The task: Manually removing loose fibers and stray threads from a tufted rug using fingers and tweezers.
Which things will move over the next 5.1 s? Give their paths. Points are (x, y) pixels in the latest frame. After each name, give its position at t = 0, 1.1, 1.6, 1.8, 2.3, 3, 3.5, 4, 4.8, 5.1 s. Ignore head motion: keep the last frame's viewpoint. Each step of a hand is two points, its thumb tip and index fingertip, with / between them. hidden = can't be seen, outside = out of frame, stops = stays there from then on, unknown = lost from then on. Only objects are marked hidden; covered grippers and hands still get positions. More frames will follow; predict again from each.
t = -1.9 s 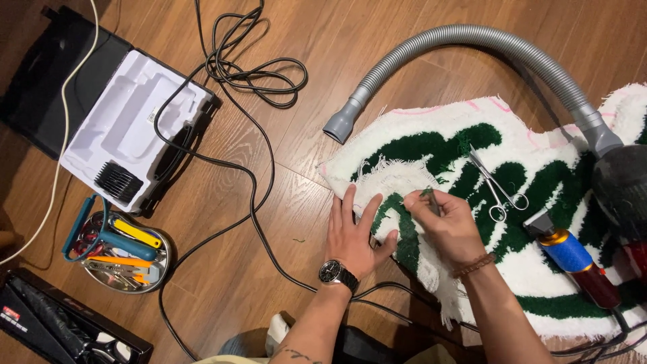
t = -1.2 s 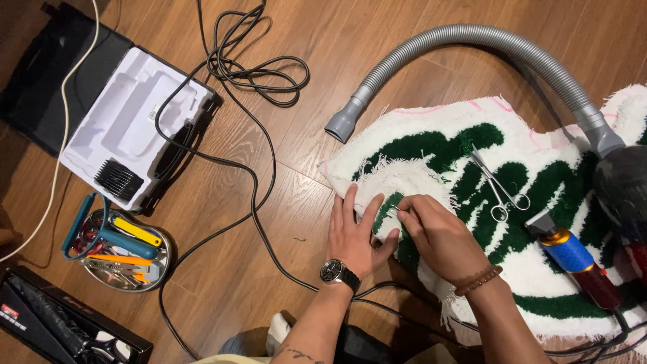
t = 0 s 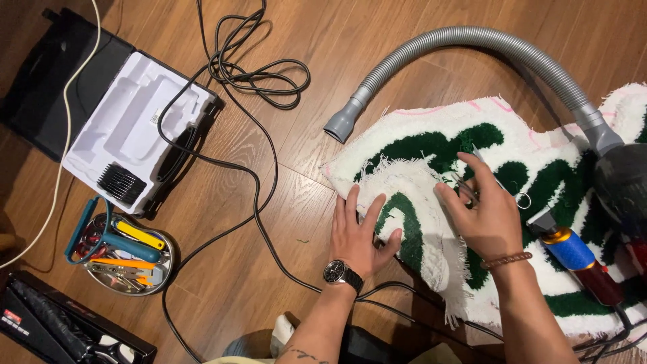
white and green tufted rug: (521, 217) (494, 225) stops
metal tweezers: (465, 188) hidden (415, 220) (414, 221) (412, 221) (410, 223) (412, 223) (413, 225) (415, 224) (420, 219)
right hand: (441, 189)/(459, 159) (397, 220)/(407, 228) (399, 218)/(399, 232) (396, 217)/(404, 231) (403, 207)/(404, 221) (394, 225)/(403, 232) (393, 221)/(405, 232) (392, 228)/(398, 236) (393, 220)/(398, 235) (401, 214)/(403, 231)

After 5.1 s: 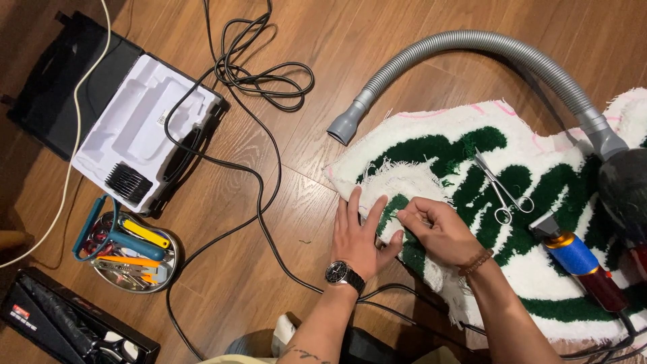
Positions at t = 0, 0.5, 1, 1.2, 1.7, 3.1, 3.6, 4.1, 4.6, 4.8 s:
white and green tufted rug: (497, 227) (497, 227) (498, 227) (496, 226) (497, 227) (499, 227) (497, 226) (497, 226) (496, 226) (518, 222)
metal tweezers: (423, 219) (416, 225) (418, 225) (420, 221) (417, 226) (410, 217) (427, 216) (406, 222) (426, 207) (459, 188)
right hand: (404, 215)/(405, 231) (397, 227)/(406, 235) (400, 220)/(399, 234) (399, 217)/(399, 233) (399, 226)/(400, 234) (396, 221)/(390, 222) (409, 217)/(404, 220) (392, 227)/(392, 213) (408, 206)/(409, 200) (443, 190)/(446, 178)

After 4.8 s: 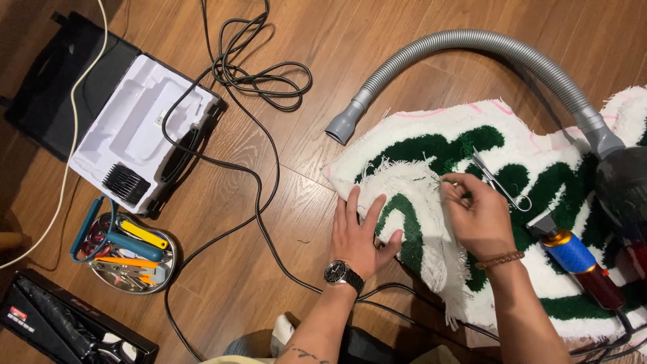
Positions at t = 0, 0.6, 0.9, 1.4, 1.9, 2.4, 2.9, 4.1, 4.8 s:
white and green tufted rug: (516, 222) (495, 227) (496, 227) (495, 228) (495, 228) (529, 221) (529, 229) (502, 238) (496, 227)
metal tweezers: (457, 189) (403, 220) (405, 222) (403, 222) (414, 218) (476, 195) (488, 191) (378, 240) (356, 239)
left hand: (399, 234)/(383, 196) (397, 237)/(383, 194) (398, 236)/(383, 193) (398, 235)/(381, 194) (400, 235)/(382, 194) (402, 235)/(381, 192) (402, 236)/(382, 193) (340, 249)/(318, 219) (322, 249)/(309, 226)
right hand: (441, 191)/(445, 179) (398, 226)/(406, 224) (402, 227)/(414, 235) (401, 224)/(411, 234) (405, 220)/(414, 229) (462, 192)/(464, 199) (472, 179)/(467, 182) (356, 264)/(380, 238) (357, 252)/(343, 258)

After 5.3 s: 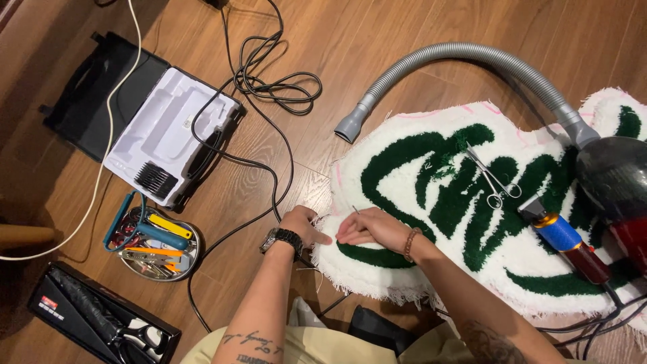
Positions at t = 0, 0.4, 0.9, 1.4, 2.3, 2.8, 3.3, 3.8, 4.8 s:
white and green tufted rug: (491, 214) (491, 214) (494, 215) (497, 215) (506, 220) (506, 219) (506, 220) (524, 220) (549, 212)
metal tweezers: (357, 212) (392, 224) (396, 208) (399, 191) (432, 222) (403, 236) (406, 241) hidden hidden
left hand: (329, 242)/(317, 228) (329, 240)/(319, 227) (330, 238)/(321, 226) (356, 227)/(339, 224) (375, 234)/(364, 218) (373, 233)/(363, 214) (364, 230)/(369, 216) (424, 199)/(444, 198) (473, 235)/(481, 205)
right hand: (357, 225)/(341, 231) (395, 239)/(378, 249) (367, 196)/(350, 197) (390, 201)/(382, 200) (427, 222)/(412, 216) (394, 243)/(388, 235) (390, 258)/(390, 236) (478, 206)/(454, 205) (557, 191)/(547, 175)

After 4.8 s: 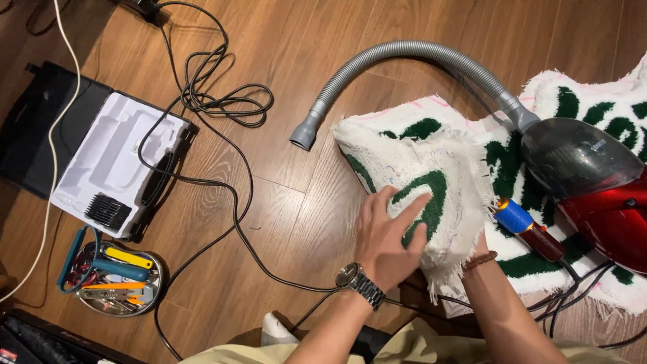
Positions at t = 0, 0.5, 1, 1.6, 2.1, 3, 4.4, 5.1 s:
white and green tufted rug: (485, 197) (472, 197) (451, 195) (446, 195) stops
metal tweezers: hidden (413, 187) (378, 190) (376, 193) (375, 194) (384, 191) (378, 194) (371, 193)
left hand: (420, 227)/(427, 197) (394, 208)/(370, 169) (374, 213)/(348, 178) (379, 214)/(349, 180) (377, 215)/(347, 181) (376, 214)/(348, 180) (376, 214)/(348, 180) (373, 210)/(347, 179)
right hand: (492, 177)/(482, 163) (402, 188)/(398, 178) (369, 196)/(365, 186) (374, 194)/(366, 189) (368, 194)/(361, 191) (368, 190)/(361, 193) (361, 198)/(357, 199) (363, 196)/(357, 192)

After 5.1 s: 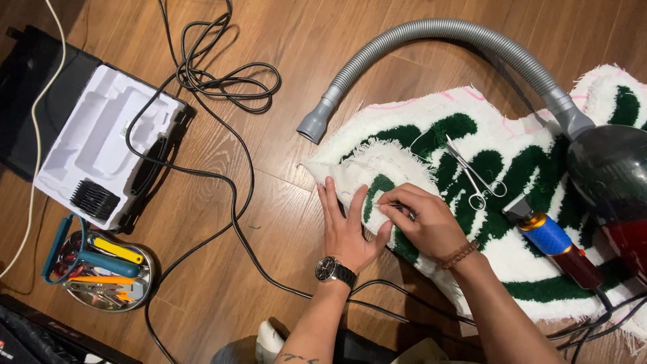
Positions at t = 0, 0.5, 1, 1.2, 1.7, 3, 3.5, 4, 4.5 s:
left hand: (394, 225)/(367, 186) (384, 222)/(366, 187) (373, 222)/(363, 188) stops

